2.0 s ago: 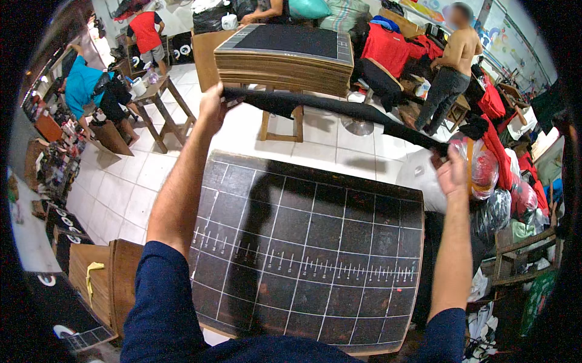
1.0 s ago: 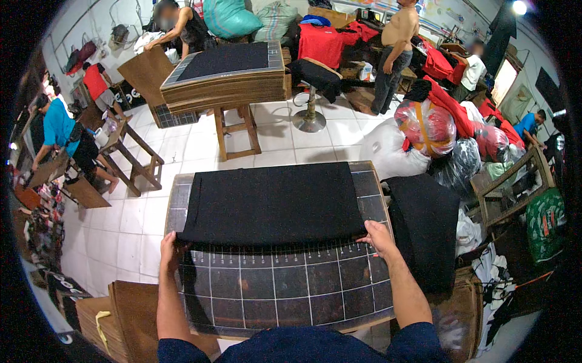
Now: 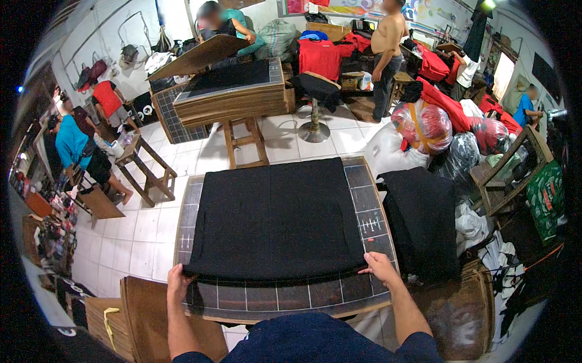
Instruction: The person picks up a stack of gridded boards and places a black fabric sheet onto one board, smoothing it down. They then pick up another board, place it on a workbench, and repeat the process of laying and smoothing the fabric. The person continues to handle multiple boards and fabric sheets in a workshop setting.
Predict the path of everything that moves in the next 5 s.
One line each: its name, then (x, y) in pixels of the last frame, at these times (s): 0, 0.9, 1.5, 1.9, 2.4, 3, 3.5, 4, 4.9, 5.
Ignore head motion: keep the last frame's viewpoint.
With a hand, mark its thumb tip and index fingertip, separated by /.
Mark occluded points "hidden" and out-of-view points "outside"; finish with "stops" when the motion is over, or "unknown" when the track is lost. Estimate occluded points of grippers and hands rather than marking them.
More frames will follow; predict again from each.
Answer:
black fabric sheet: (273, 220) (268, 234) (274, 235) (274, 236) (272, 237) (277, 236) stops
left hand: (180, 263)/(187, 264) (183, 275)/(189, 277) (182, 278)/(189, 281) (181, 279)/(188, 281) (184, 281)/(190, 282) (185, 279)/(191, 285) (186, 280)/(192, 286) (187, 280)/(194, 286) (277, 305)/(276, 296) (278, 301)/(277, 297)
right hand: (365, 253)/(360, 262) (371, 263)/(370, 272) (370, 268)/(365, 274) (370, 269)/(366, 276) (373, 267)/(369, 274) (372, 267)/(371, 275) (373, 266)/(371, 274) (375, 266)/(374, 274) (336, 296)/(332, 284) (335, 295)/(332, 289)

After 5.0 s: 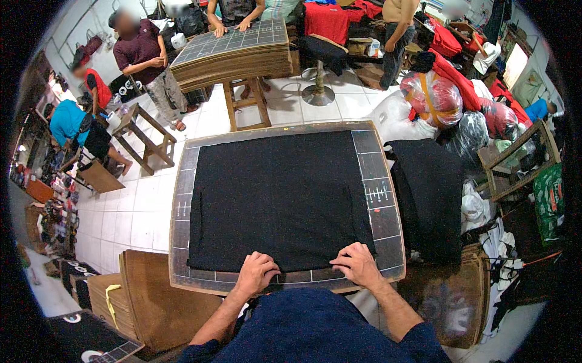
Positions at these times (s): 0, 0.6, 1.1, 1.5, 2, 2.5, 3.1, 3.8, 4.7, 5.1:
black fabric sheet: (278, 201) (279, 201) (280, 199) (279, 203) (276, 204) (262, 209) (272, 236) (277, 229) (281, 213) (287, 202)
left hand: (277, 273)/(277, 268) (278, 274)/(276, 272) (282, 279)/(277, 273) (276, 262)/(273, 259) (228, 200)/(225, 192) (216, 266)/(218, 258) (235, 319)/(237, 315) (239, 320)/(242, 318) (321, 271)/(321, 243) (326, 196)/(320, 170)
right hand: (337, 268)/(334, 262) (340, 266)/(341, 265) (318, 197)/(318, 195) (333, 148)/(347, 133) (337, 192)/(338, 185) (356, 240)/(353, 232) (370, 303)/(371, 292) (360, 310)/(360, 304) (363, 208)/(368, 204) (354, 168)/(361, 168)

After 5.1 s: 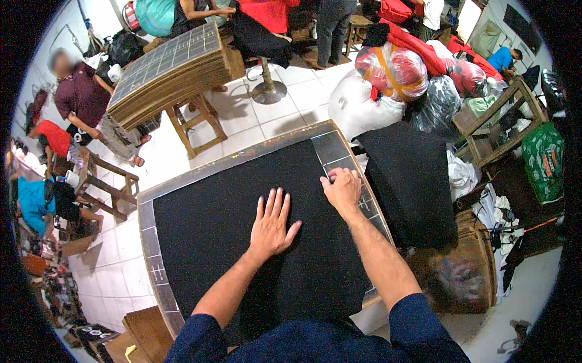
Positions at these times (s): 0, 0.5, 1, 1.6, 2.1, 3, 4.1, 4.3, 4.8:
left hand: (299, 222)/(286, 194) (309, 166)/(306, 145) (312, 168)/(313, 149) (321, 193)/(319, 172) (322, 192)/(324, 171) (333, 220)/(336, 198) (347, 256)/(353, 236) (351, 269)/(359, 249) (356, 283)/(363, 264)
right hand: (323, 179)/(331, 177) (324, 167)/(331, 163) (320, 159)/(330, 148) (323, 186)/(344, 164) (326, 188)/(346, 167) (340, 222)/(355, 208) (349, 263)/(362, 247) (353, 265)/(367, 252) (361, 280)/(372, 270)

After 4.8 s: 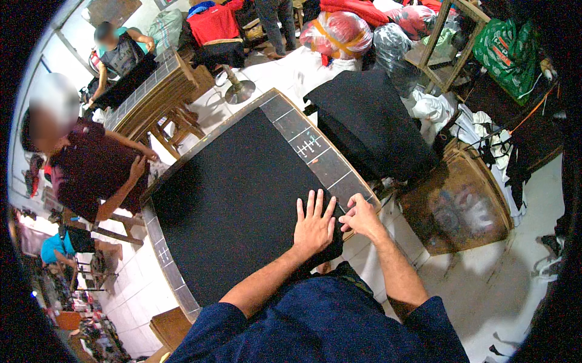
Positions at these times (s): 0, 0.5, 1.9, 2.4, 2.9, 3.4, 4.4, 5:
left hand: (335, 222)/(335, 200) (300, 238)/(289, 213) (265, 279)/(246, 261) (268, 286)/(261, 269) (162, 208)/(158, 206) (158, 196)/(156, 194) (170, 221)/(168, 225) (174, 236)/(168, 235)
right hand: (340, 218)/(349, 206) (369, 190)/(379, 181) (286, 226)/(283, 198) (273, 176)/(272, 153) (195, 226)/(182, 213) (179, 220)/(171, 209) (170, 214)/(161, 201) (179, 234)/(168, 228)

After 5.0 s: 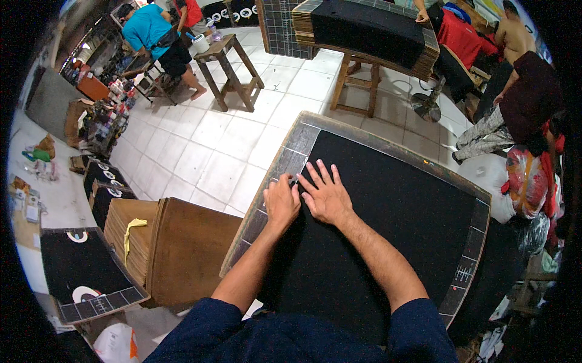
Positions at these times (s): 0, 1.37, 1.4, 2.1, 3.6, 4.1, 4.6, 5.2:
left hand: (295, 187)/(289, 177) (261, 265)/(257, 254) (261, 265)/(257, 254) (213, 269)/(205, 259) (374, 268)/(380, 239) (399, 199)/(401, 173) (406, 194)/(406, 166) (367, 305)/(383, 281)
right hand: (305, 195)/(300, 176) (272, 278)/(263, 259) (271, 279)/(262, 259) (331, 276)/(331, 254) (388, 286)/(410, 270) (418, 206)/(437, 191) (446, 205)/(468, 208) (398, 320)/(428, 319)

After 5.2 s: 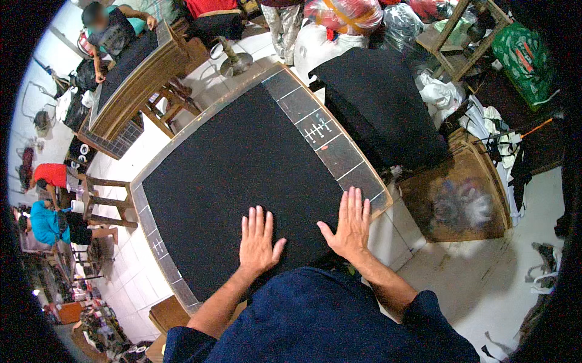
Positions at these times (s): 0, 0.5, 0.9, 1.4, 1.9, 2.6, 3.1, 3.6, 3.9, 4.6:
gridded board with brown back: (170, 318) (170, 318) (170, 318) (170, 318) (170, 318) (203, 346) (198, 356) (199, 348) (208, 342) (177, 340)
left hand: (284, 239)/(268, 212) (280, 252)/(273, 229) (174, 274)/(177, 278) (177, 280)/(186, 284) (180, 269)/(192, 275) (225, 344)/(213, 351) (225, 348)/(216, 352) (229, 346)/(224, 348) (246, 339)/(243, 336) (231, 336)/(233, 327)
right hand: (321, 221)/(348, 190) (364, 160)/(369, 159) (371, 158)/(363, 164) (379, 154)/(375, 154) (390, 131)/(389, 137) (374, 156)/(386, 149) (285, 151)/(291, 133) (190, 194)/(184, 179) (182, 282)/(176, 274) (180, 300)/(180, 294)

